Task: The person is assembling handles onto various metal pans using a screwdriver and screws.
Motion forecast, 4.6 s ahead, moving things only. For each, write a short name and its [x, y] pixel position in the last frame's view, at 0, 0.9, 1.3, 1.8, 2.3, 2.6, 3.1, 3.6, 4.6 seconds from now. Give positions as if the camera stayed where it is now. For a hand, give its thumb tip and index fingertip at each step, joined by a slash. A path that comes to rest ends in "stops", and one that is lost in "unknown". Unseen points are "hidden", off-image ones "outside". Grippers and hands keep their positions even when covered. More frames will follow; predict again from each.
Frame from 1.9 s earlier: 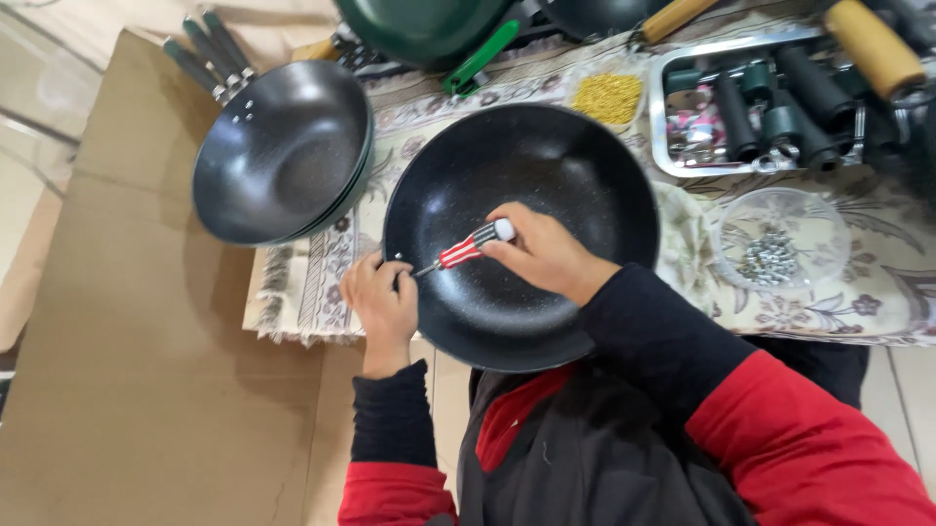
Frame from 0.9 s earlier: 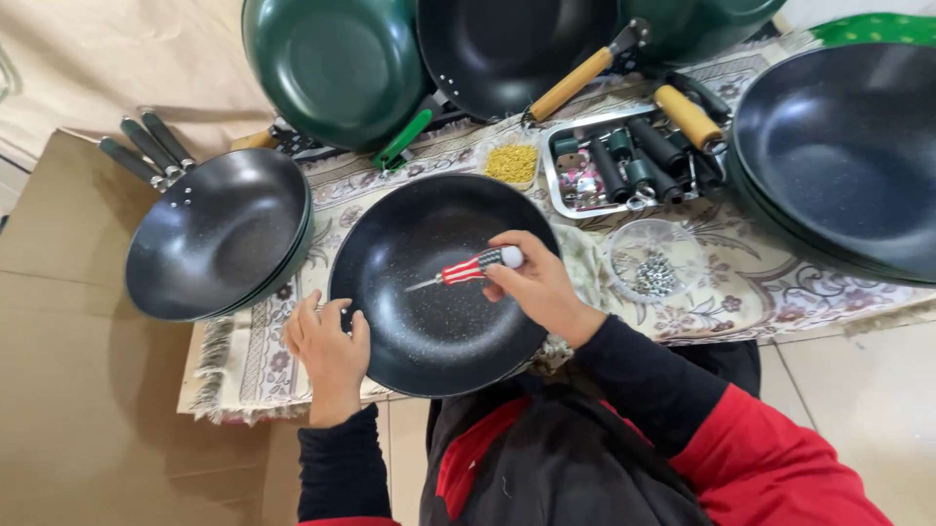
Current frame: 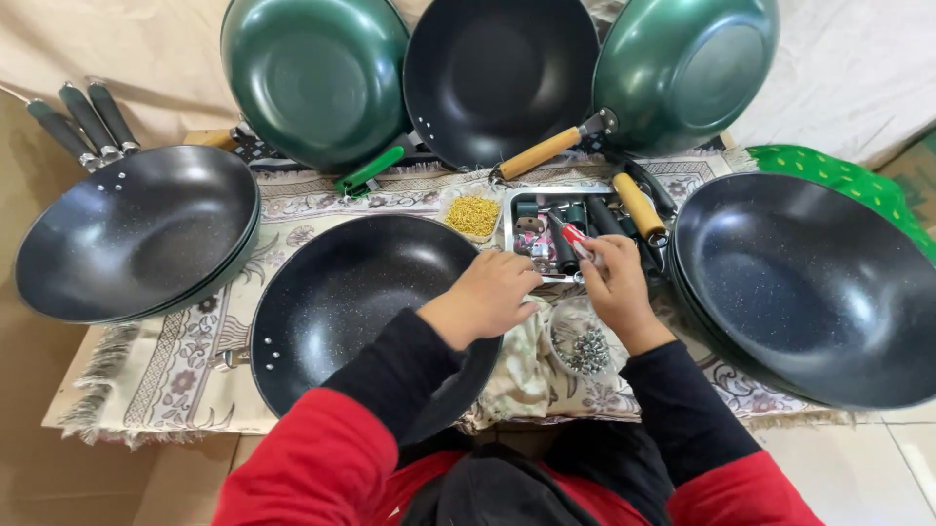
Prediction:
black speckled wok: [374, 324] [374, 324] [369, 323] [371, 333] [340, 332] [348, 333] [335, 330] [314, 327] [303, 329]
stars-and-stripes screwdriver: [578, 241] [546, 254] stops
left hand: [538, 307]/[534, 282] [524, 372]/[521, 338] [458, 450]/[466, 408] [332, 425]/[304, 429] [306, 455]/[304, 443] [304, 467]/[291, 430] [373, 447]/[340, 451] [393, 419]/[369, 423] [524, 398]/[527, 355]
right hand: [587, 260]/[585, 240] [600, 252]/[590, 243] [562, 300]/[557, 292] [431, 427]/[421, 424] [471, 384]/[460, 369] [432, 422]/[415, 413] [466, 388]/[447, 369] [443, 362]/[439, 347] [535, 311]/[528, 300]

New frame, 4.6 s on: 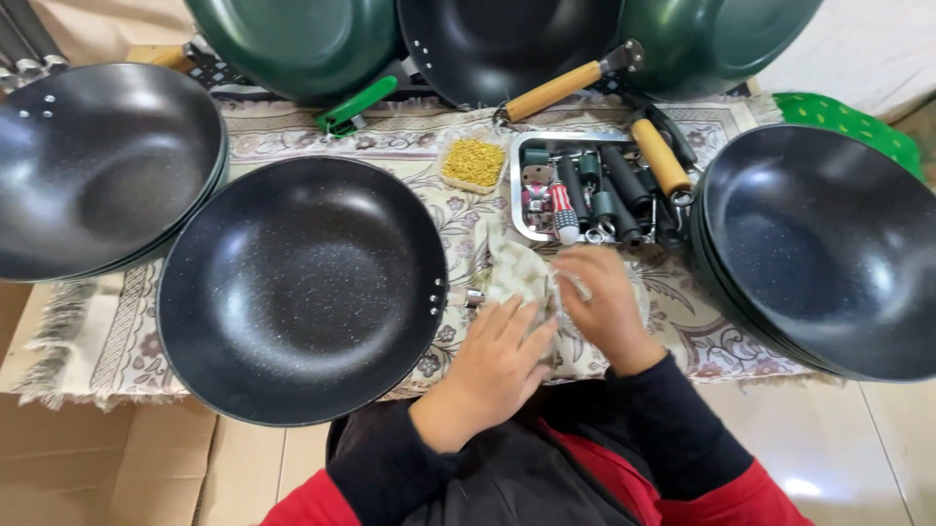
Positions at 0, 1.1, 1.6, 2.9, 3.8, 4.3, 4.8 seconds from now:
black tubular pan handle: [573, 187] [578, 184] [610, 212] [528, 393] [545, 382] [535, 389] [522, 394]
left hand: [546, 368]/[554, 324] [562, 298]/[556, 260] [543, 316]/[547, 294] [533, 417]/[525, 384] [393, 390]/[420, 350] [418, 364]/[424, 361] [428, 372]/[435, 375]
right hand: [561, 275]/[554, 264] [597, 197]/[586, 187] [657, 244]/[651, 223] [531, 425]/[532, 389] [546, 414]/[549, 380] [537, 419]/[540, 386] [525, 422]/[525, 389]

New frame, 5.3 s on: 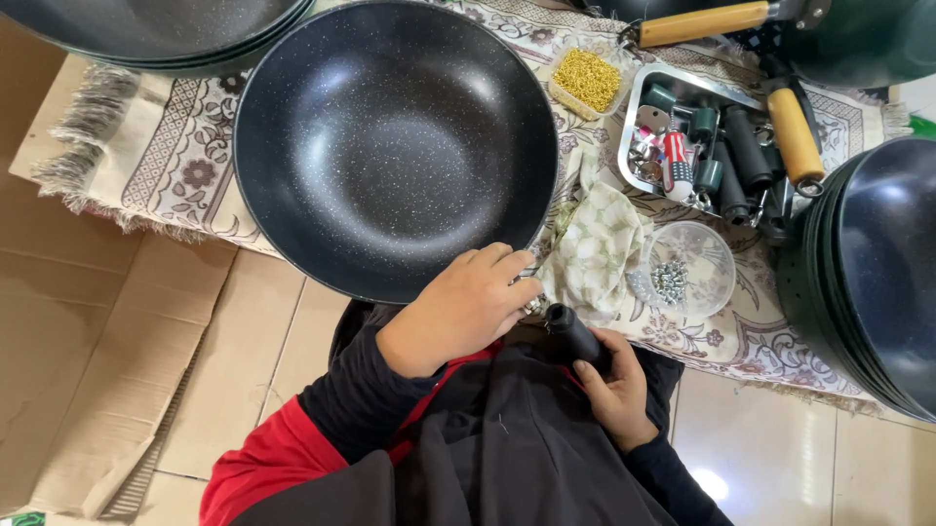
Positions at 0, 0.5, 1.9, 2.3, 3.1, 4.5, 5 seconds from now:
right hand: [582, 361]/[590, 331] [578, 360]/[589, 330] [578, 356]/[592, 327] [574, 354]/[589, 326] [590, 363]/[605, 337] stops

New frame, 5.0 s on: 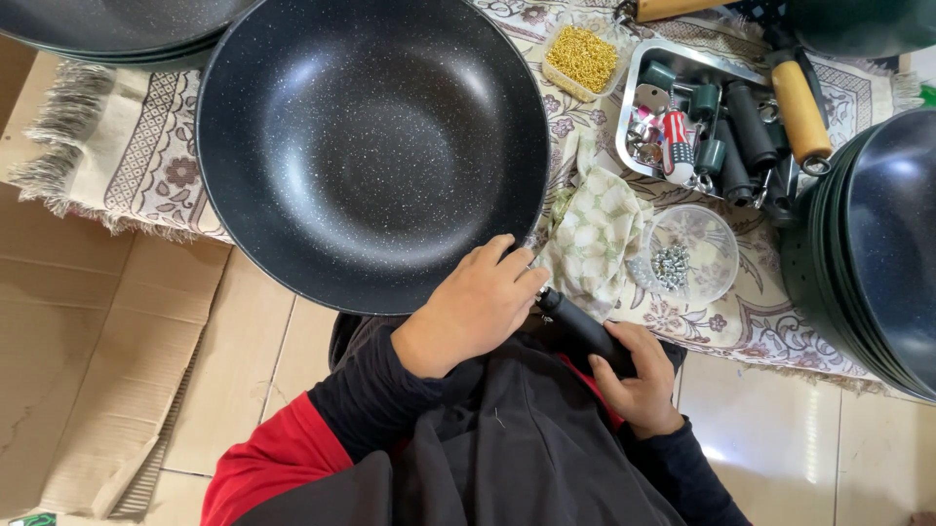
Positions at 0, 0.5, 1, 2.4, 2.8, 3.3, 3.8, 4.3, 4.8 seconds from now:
black speckled wok: [373, 148] [373, 147] [373, 149] [372, 150] [371, 147] [375, 147] [404, 158] [426, 175] [416, 175]
black tubular pan handle: [585, 330] [587, 331] [594, 329] [585, 331] [584, 326] [586, 312] [605, 297] [623, 264] [638, 227]
left hand: [533, 293]/[539, 274] [534, 296]/[541, 272] [527, 293]/[541, 270] [529, 298]/[541, 269] [524, 299]/[542, 269] [540, 300]/[565, 256] [644, 363]/[650, 353] [638, 350]/[640, 341] [603, 259]/[630, 216]
right hand: [595, 352]/[608, 327] [596, 352]/[607, 326] [604, 352]/[618, 324] [597, 355]/[608, 326] [595, 351]/[606, 325] [587, 331]/[607, 301] [616, 317]/[632, 310] [634, 286]/[647, 272] [645, 232]/[653, 222]

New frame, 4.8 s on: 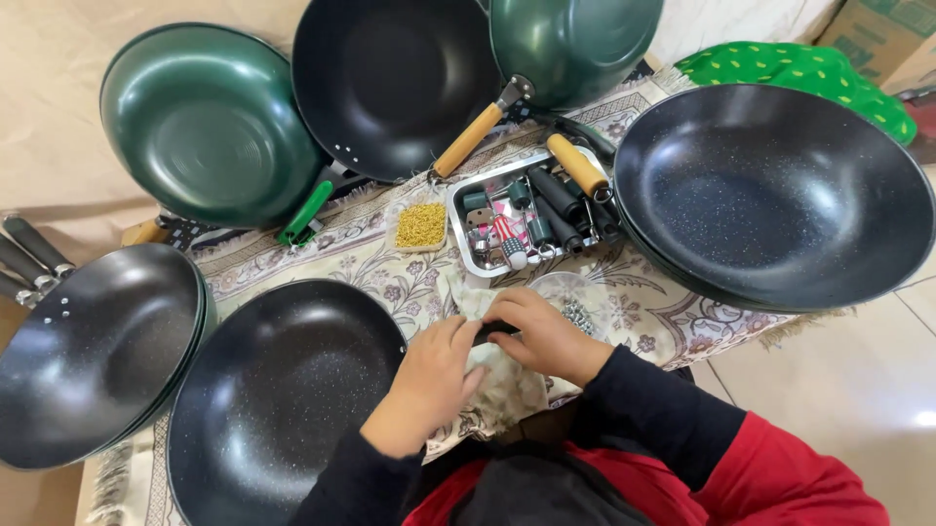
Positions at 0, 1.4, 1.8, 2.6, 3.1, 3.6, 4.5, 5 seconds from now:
black speckled wok: [288, 412] [266, 419] [261, 424] [247, 427] [264, 425] [289, 421] stops
black tubular pan handle: [486, 332] [468, 304] [468, 305] [470, 317] [498, 354] [527, 375] [524, 374] [512, 374]
green end cap with eye bolt: [519, 194] [519, 194] [511, 195] [503, 186] [561, 271] [652, 367] [610, 377] [581, 372]
left hand: [484, 367]/[477, 326] [459, 325]/[453, 300] [457, 326]/[451, 302] [459, 339]/[451, 314] [484, 370]/[480, 345] [513, 394]/[511, 361] [504, 392]/[505, 360] [498, 390]/[497, 360]
right hand: [488, 334]/[486, 325] [520, 234]/[529, 236] [517, 230]/[524, 224] [528, 229]/[535, 226] [592, 320]/[594, 317] [666, 381]/[665, 374] [636, 380]/[630, 376] [602, 386]/[584, 348]

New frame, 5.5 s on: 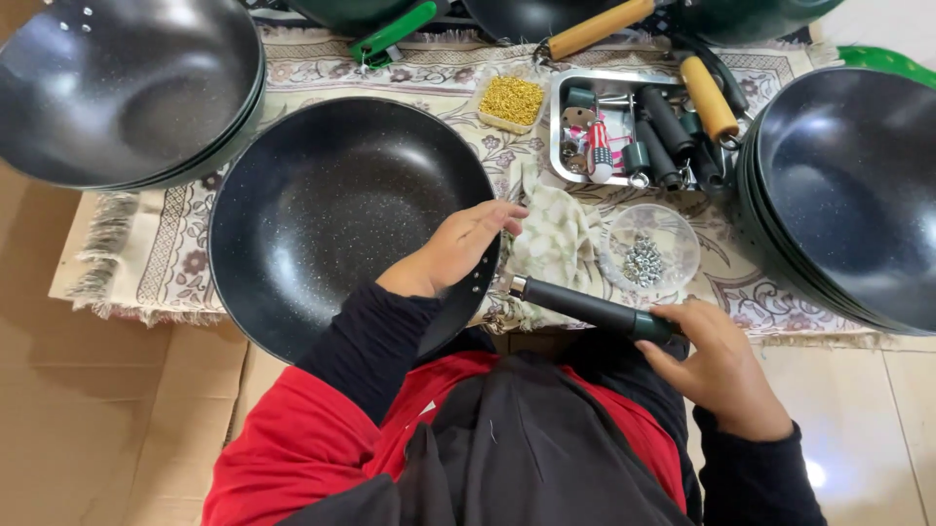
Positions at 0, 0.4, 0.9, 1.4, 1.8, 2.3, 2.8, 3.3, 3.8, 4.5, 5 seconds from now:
black speckled wok: [352, 231] [351, 234] [336, 227] [323, 224] stops
black tubular pan handle: [579, 305] [587, 302] [552, 300] [543, 303] [541, 307] stops
green end cap with eye bolt: [654, 327] [650, 321] [632, 330] [615, 329] [612, 335] [610, 336] stops
left hand: [501, 211]/[526, 219] [573, 330]/[583, 280] [616, 335]/[620, 311] [601, 338]/[608, 312] [593, 345]/[602, 315] stops
right hand: [644, 344]/[654, 314] [635, 336]/[648, 302] [633, 356]/[641, 312] [663, 355]/[671, 340] [648, 354]/[655, 341] [649, 343]/[632, 362] [633, 365]/[652, 341] [649, 341]/[621, 354] [648, 355]/[647, 345] [657, 337]/[640, 320] [633, 353]/[633, 341]

